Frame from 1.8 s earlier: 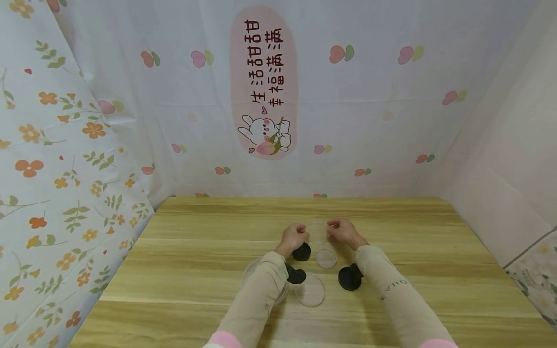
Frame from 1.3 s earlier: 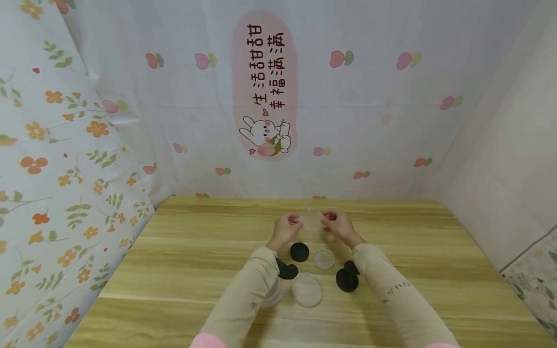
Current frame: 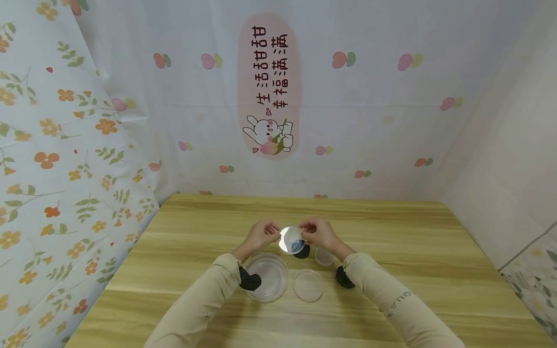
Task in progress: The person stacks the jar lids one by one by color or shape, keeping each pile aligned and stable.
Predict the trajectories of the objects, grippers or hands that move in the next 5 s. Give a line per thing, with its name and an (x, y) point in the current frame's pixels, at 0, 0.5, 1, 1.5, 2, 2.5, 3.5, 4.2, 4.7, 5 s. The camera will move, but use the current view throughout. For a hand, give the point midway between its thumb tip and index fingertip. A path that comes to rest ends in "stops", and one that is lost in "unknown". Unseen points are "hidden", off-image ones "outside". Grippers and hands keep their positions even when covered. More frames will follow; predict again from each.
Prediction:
clear plastic lid: (292, 240) (281, 248) (273, 254) (267, 264) (265, 273) (263, 276) (270, 280) stops
left hand: (282, 234) (273, 242) (264, 246) (259, 254) (257, 262) (258, 267) (263, 262) (287, 260) (305, 264) (308, 268)
right hand: (304, 232) (295, 241) (284, 244) (277, 254) (276, 263) (276, 267) (281, 260) (304, 253) (316, 256) (318, 261)

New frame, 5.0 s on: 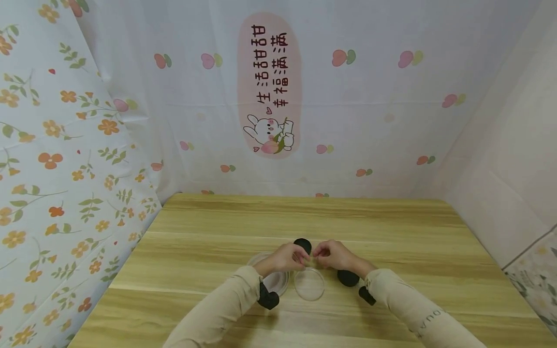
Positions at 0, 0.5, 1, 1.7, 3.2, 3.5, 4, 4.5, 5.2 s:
medium clear plastic lid: (309, 283) (309, 283) (309, 283) (309, 282) (288, 260) (278, 260) (268, 267) (266, 273) (265, 275)
left hand: (309, 266) (309, 270) (308, 271) (308, 270) (285, 247) (275, 249) (264, 255) (261, 262) (261, 262)
right hand: (319, 259) (321, 268) (321, 272) (321, 274) (299, 249) (289, 250) (279, 255) (277, 261) (275, 262)

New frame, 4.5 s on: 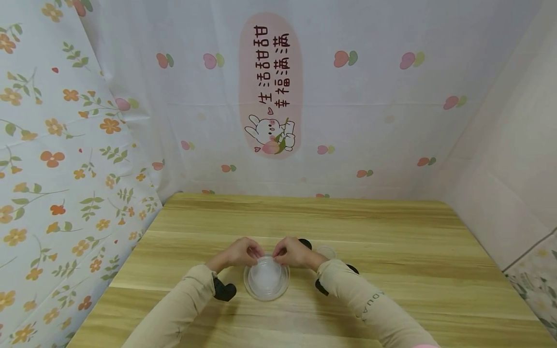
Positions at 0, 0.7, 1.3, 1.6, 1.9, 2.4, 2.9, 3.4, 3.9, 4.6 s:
left hand: (261, 262) (261, 262) (265, 256) (270, 250) (279, 246) (303, 249) (319, 255) (321, 257) (324, 255) (329, 257)
right hand: (277, 261) (276, 262) (278, 258) (287, 255) (300, 250) (317, 242) (329, 240) (333, 247) (337, 248) (342, 249)

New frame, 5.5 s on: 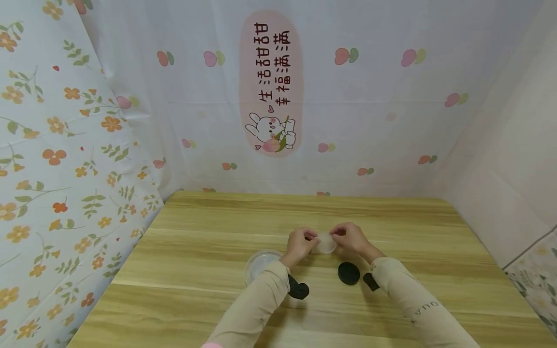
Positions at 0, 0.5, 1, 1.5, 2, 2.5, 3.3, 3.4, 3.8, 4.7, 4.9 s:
small clear plastic lid: (326, 243) (311, 238) (291, 238) (275, 248) (269, 257) (267, 262) stops
left hand: (321, 240) (306, 233) (287, 233) (272, 242) (265, 253) (264, 257) (264, 259) (264, 259) (266, 256) (298, 247) (309, 246)
right hand: (333, 236) (321, 232) (302, 233) (286, 242) (279, 252) (278, 258) (277, 260) (276, 261) (283, 257) (333, 248) (339, 249)

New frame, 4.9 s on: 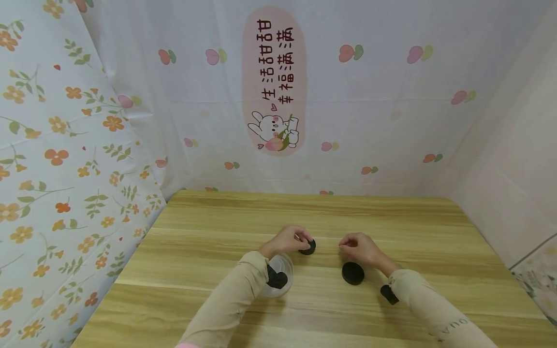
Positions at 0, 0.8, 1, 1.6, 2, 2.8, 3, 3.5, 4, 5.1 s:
black jar lid: (352, 273) (352, 273) (352, 273) (354, 273) (353, 271) (332, 249) (325, 244) (311, 239) (307, 241) (307, 244)
left hand: (313, 246) (348, 262) (350, 267) (349, 270) (348, 267) (329, 244) (322, 238) (308, 234) (303, 236) (303, 238)
right hand: (343, 249) (357, 259) (358, 262) (358, 265) (357, 264) (339, 243) (332, 238) (319, 233) (316, 236) (316, 238)

